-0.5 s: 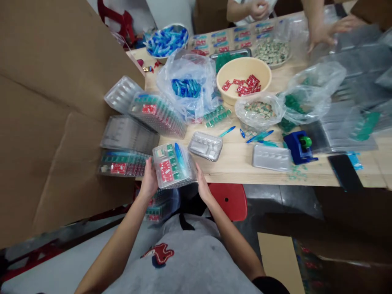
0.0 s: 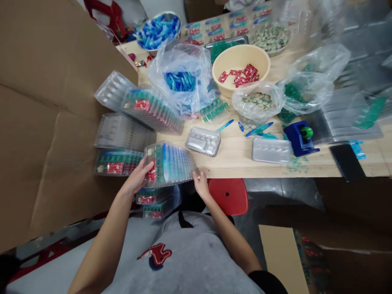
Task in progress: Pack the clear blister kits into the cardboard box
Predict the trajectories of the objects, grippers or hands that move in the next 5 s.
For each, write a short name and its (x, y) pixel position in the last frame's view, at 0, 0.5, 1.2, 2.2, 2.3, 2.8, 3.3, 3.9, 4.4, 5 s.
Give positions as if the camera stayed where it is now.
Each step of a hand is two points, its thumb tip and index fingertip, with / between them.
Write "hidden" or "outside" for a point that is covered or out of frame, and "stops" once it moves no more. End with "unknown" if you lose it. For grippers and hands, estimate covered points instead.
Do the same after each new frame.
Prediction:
left hand: (152, 163)/(154, 154) (157, 161)/(156, 155) (155, 158)/(154, 154) (160, 180)/(162, 172) (157, 179)/(159, 171) (153, 179)/(154, 171) (154, 180)/(154, 173) (151, 180)/(149, 176) (151, 181)/(148, 176) (147, 180)/(143, 179)
right hand: (193, 170)/(193, 168) (206, 161)/(212, 158) (195, 156)/(195, 151) (181, 156)/(175, 143) (181, 155)/(176, 144) (190, 177)/(189, 165) (174, 190)/(166, 174) (180, 187)/(177, 169) (181, 188)/(177, 173) (184, 189)/(181, 173)

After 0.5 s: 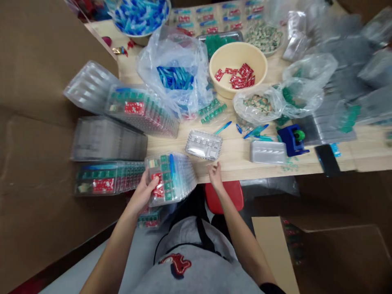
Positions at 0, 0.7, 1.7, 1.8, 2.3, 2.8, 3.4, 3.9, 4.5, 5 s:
left hand: (158, 174)/(154, 165) (158, 172)/(153, 164) (166, 197)/(168, 188) (163, 197)/(165, 187) (160, 198)/(158, 187) (160, 198)/(159, 190) (156, 199)/(152, 193) (156, 199)/(152, 193) (150, 198)/(145, 197) (151, 201)/(145, 199)
right hand: (207, 166)/(212, 161) (196, 162)/(195, 157) (188, 168)/(178, 152) (188, 167)/(179, 153) (193, 186)/(189, 172) (183, 207)/(173, 190) (187, 201)/(183, 181) (188, 201)/(182, 184) (190, 200)/(184, 183) (190, 200)/(184, 182)

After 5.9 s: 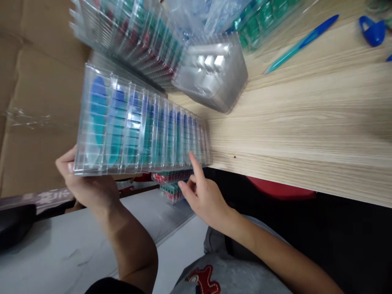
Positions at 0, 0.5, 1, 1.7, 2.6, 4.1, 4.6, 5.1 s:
stack of clear blister kits: (138, 127) (135, 129) (132, 132) (131, 135) hidden (246, 131) hidden hidden
right hand: (181, 183)/(189, 153) (191, 178)/(184, 155) (185, 184)/(191, 154) (199, 178)/(194, 156) (201, 179)/(208, 155) (314, 151)/(293, 124) outside/(342, 73) (168, 170)/(172, 151)

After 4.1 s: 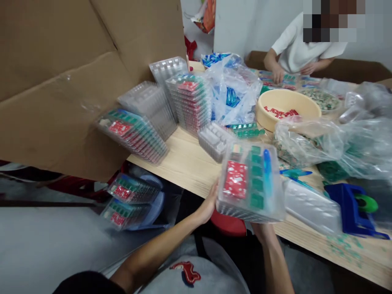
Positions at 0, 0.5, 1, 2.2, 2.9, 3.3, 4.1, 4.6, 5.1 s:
stack of clear blister kits: (250, 184) (282, 173) (238, 178) stops
stack of clear blister kits: (135, 135) (135, 135) (135, 135) (179, 148) (177, 149) (183, 150) (173, 147) (176, 146) (171, 143)
left hand: (216, 188)/(222, 189) (239, 172)/(239, 169) (115, 155)/(125, 150) unknown
right hand: (256, 196)/(248, 184) (277, 182)/(264, 174) (190, 187)/(190, 174) (193, 182)/(201, 174) (198, 188)/(199, 177) (205, 154)/(203, 140) (185, 173)/(191, 162) (169, 158)/(181, 142) (186, 171)/(189, 153)

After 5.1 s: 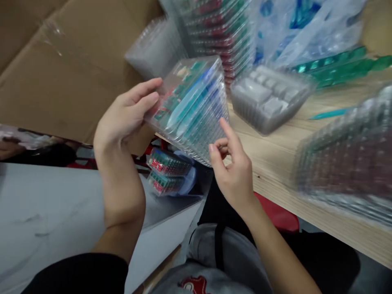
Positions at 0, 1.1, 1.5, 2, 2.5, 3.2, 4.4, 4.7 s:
stack of clear blister kits: (191, 108) (193, 105) (195, 106) (201, 107) (201, 107) (201, 109) stops
left hand: (156, 95)/(161, 82) (161, 92)/(161, 84) (164, 95)/(154, 77) (180, 162)/(177, 100) (180, 157)/(177, 100) (181, 159)/(173, 98) (176, 166)/(171, 100) (177, 163)/(172, 99)
right hand: (211, 147)/(215, 119) (183, 167)/(194, 136) (188, 162)/(183, 135) (187, 166)/(194, 134) (195, 164)/(200, 138) (199, 165)/(206, 141) (207, 169)/(210, 146) (207, 171)/(212, 147)

